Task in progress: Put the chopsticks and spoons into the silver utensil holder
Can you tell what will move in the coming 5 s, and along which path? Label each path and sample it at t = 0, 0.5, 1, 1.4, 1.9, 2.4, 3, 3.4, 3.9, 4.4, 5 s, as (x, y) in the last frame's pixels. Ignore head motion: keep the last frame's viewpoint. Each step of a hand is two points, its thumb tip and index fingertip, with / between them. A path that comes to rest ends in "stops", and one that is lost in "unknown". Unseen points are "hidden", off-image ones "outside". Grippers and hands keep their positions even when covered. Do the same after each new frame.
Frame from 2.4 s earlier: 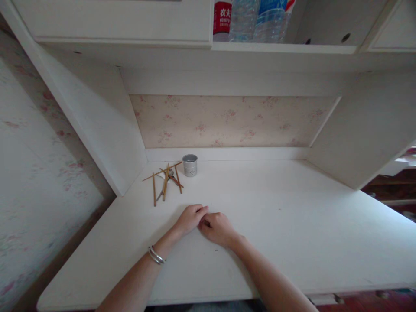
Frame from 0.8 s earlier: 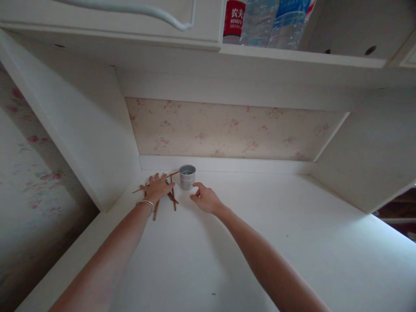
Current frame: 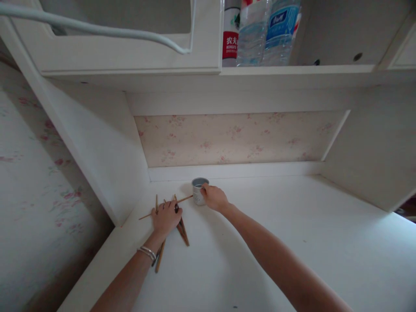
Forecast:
silver utensil holder: (200, 191) (234, 226) (247, 242) (248, 242) (248, 242) (247, 239) (235, 233) stops
light wooden chopstick: (166, 207) (180, 230) (186, 227) (186, 227) (186, 227) (183, 231) (202, 203) (223, 194) (228, 205) stops
light wooden chopstick: (162, 245) (167, 294) (178, 278) (178, 278) (178, 278) (178, 278) (178, 278) hidden hidden hidden hidden
light wooden chopstick: hidden (164, 296) (185, 285) stops
reddish-brown wooden chopstick: (180, 228) (190, 271) (195, 268) stops
light wooden chopstick: (157, 205) (157, 205) (157, 219) (165, 223) (172, 236) stops
brown wooden chopstick: (182, 222) (196, 264) (205, 264) stops
long metal spoon: (157, 253) (158, 307) (175, 293) stops
left hand: (179, 209)/(177, 203) (194, 236)/(192, 225) (175, 206)/(176, 209) (170, 212)/(171, 219) (182, 230)/(183, 232) (191, 233)/(189, 234) (203, 203)/(206, 194) (231, 199)/(220, 186) (232, 206)/(230, 201) (234, 206)/(232, 201) (230, 210)/(228, 205)
right hand: (202, 190)/(203, 190) (243, 230)/(239, 228) (260, 256)/(253, 241) (282, 289)/(274, 272) (267, 289)/(260, 289) (242, 255)/(252, 220) (230, 247)/(235, 220) (228, 251)/(233, 222) stops

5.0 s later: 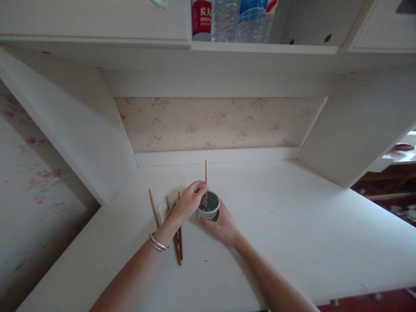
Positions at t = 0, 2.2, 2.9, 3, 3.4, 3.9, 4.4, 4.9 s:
light wooden chopstick: hidden (179, 179) (216, 182) (214, 185) stops
light wooden chopstick: (154, 238) (154, 238) (154, 238) (154, 238) (154, 238) (154, 238) (154, 238) (171, 232)
left hand: (206, 186)/(206, 183) (216, 220)/(211, 203) (218, 220)/(209, 198) (219, 220)/(208, 198) (218, 221)/(208, 197) (220, 220)/(212, 198) (183, 209)/(183, 209) (178, 227)/(176, 233)
right hand: (202, 221)/(208, 196) (176, 172)/(184, 160) (216, 177)/(213, 180) (213, 180)/(211, 184) (211, 182)/(210, 190) (211, 203)/(215, 184) (208, 214)/(216, 189) (208, 214)/(217, 189)

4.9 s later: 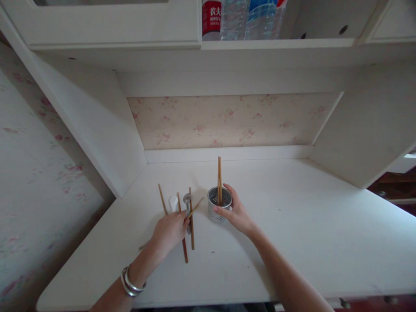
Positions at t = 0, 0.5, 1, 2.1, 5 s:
light wooden chopstick: (181, 222) (198, 158) (213, 177) (217, 180) (221, 185)
reddish-brown wooden chopstick: (182, 228) (182, 228) (182, 228) (182, 228) (211, 169)
left hand: (187, 219)/(185, 225) (201, 158)/(200, 157) (215, 179)/(215, 182) (218, 184)/(219, 187) (232, 216)/(223, 196)
right hand: (215, 208)/(224, 185) (215, 208)/(224, 185) (215, 209)/(225, 185) (216, 209)/(225, 185) (211, 174)/(212, 167)

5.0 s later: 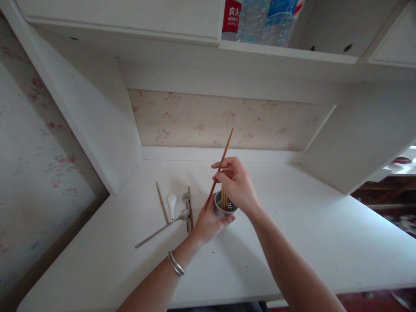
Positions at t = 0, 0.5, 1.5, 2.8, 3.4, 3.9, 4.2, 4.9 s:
reddish-brown wooden chopstick: (219, 169) (243, 174) (231, 183) (235, 184) stops
light wooden chopstick: (162, 203) (162, 203) (162, 203) (162, 202) (167, 179) (209, 170) (220, 176) (225, 184)
left hand: (235, 217)/(226, 197) (237, 219)/(226, 195) (236, 220)/(225, 195) (167, 198)/(157, 205) (171, 174)/(170, 177) (211, 167)/(211, 169) (223, 175)/(222, 179) (225, 188)/(225, 191)
right hand: (219, 174)/(220, 167) (242, 173)/(241, 168) (230, 189)/(228, 192) (224, 213)/(230, 190) stops

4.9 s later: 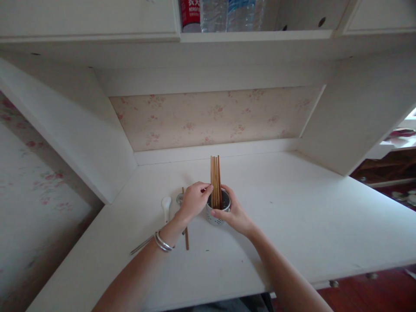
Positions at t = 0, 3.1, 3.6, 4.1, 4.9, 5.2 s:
brown wooden chopstick: (185, 219) (205, 163) (223, 180) (219, 182) stops
right hand: (212, 212)/(219, 186) (213, 162)/(213, 155) (228, 174)/(227, 176) (225, 178)/(221, 182) (218, 209)/(224, 189) (219, 208)/(225, 189)

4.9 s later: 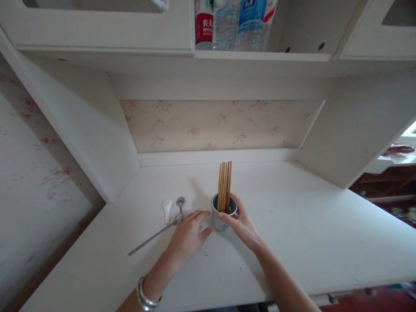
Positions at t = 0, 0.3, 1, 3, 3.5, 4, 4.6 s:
long metal spoon: (156, 235) (161, 231) (175, 215) (209, 191) stops
short metal spoon: (181, 211) (181, 211) (181, 211) (181, 211) (182, 197) (184, 182) (230, 190)
left hand: (211, 227)/(214, 213) (161, 230)/(159, 234) (178, 219)/(182, 214) unknown
right hand: (220, 213)/(226, 194) (221, 212)/(227, 194) (219, 213)/(227, 194) (187, 210)/(186, 204) unknown

